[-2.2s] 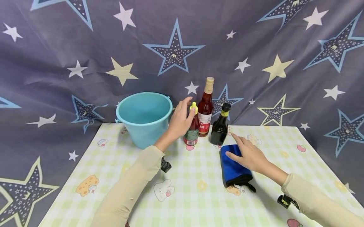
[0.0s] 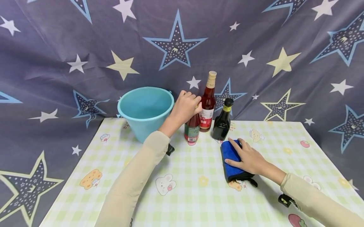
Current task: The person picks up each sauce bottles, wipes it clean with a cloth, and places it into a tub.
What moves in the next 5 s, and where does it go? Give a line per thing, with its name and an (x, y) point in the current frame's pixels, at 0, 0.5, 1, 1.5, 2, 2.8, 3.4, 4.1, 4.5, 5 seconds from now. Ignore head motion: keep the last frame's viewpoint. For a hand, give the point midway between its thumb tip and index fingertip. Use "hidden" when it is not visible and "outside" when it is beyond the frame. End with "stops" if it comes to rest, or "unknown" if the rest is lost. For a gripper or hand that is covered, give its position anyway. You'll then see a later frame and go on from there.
small red sauce bottle with yellow cap and green label: (193, 123) (191, 129) (188, 135) stops
blue cloth with black trim: (235, 161) (234, 160) (233, 160) (232, 160) (231, 160) (230, 160) (230, 161) (230, 162) (230, 146) (226, 118)
left hand: (194, 102) (192, 109) (189, 116) stops
right hand: (222, 148) (221, 149) (219, 149) (217, 150) (217, 155) (220, 156) (218, 153) (218, 153) (217, 139) (218, 110)

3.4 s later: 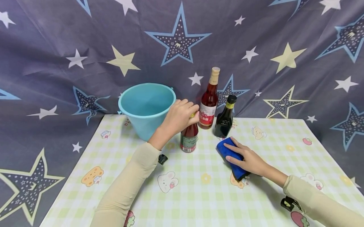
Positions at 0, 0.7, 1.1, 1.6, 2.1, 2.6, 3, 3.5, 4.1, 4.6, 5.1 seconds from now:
blue cloth with black trim: (233, 158) (232, 159) (232, 144) (230, 116) (224, 110) (214, 119) (212, 125) (211, 131) (211, 136) (212, 142) (213, 146)
right hand: (220, 150) (220, 150) (220, 136) (221, 107) (218, 100) (207, 109) (204, 116) (201, 124) (200, 131) (200, 136) (199, 142)

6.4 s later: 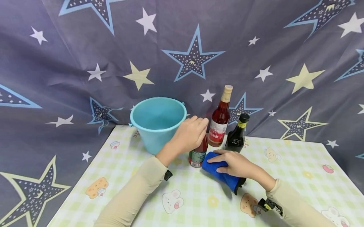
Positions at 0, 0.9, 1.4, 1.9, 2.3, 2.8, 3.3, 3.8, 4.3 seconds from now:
blue cloth with black trim: (222, 172) (226, 136) (220, 141) (217, 144) (215, 142) (218, 145) (219, 148) (218, 153) (215, 151)
right hand: (207, 165) (217, 123) (212, 129) (207, 133) (206, 136) (209, 143) (211, 149) (207, 141) (204, 140)

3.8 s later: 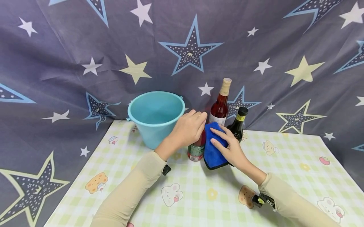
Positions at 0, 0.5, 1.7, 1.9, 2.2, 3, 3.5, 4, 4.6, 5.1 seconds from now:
blue cloth with black trim: (216, 146) (214, 145) (217, 145) (215, 146) (218, 147) (227, 143) (229, 133) (218, 131) (215, 136) (215, 141)
right hand: (206, 135) (203, 134) (206, 134) (204, 136) (206, 136) (215, 131) (221, 120) (208, 118) (204, 125) (202, 131)

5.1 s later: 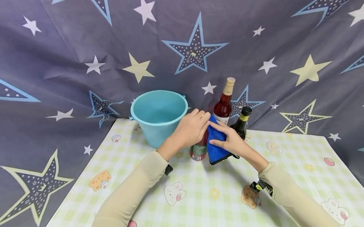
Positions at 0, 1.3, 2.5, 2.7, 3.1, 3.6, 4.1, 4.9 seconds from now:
blue cloth with black trim: (218, 141) (216, 158) (222, 146) (225, 140) (229, 134) (224, 127) (217, 127) (218, 137)
right hand: (205, 131) (202, 146) (209, 133) (213, 128) (218, 120) (213, 114) (205, 115) (204, 127)

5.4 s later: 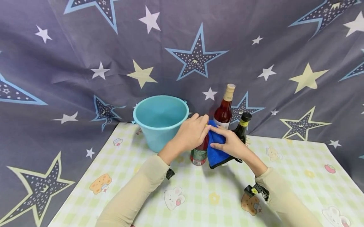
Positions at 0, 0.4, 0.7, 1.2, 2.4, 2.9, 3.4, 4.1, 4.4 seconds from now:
blue cloth with black trim: (219, 146) (219, 149) (217, 150) (217, 158) (220, 136) (214, 135) (219, 134) (217, 142) (218, 145)
right hand: (205, 134) (205, 137) (204, 138) (203, 146) (211, 129) (205, 127) (211, 129) (207, 136) (208, 140)

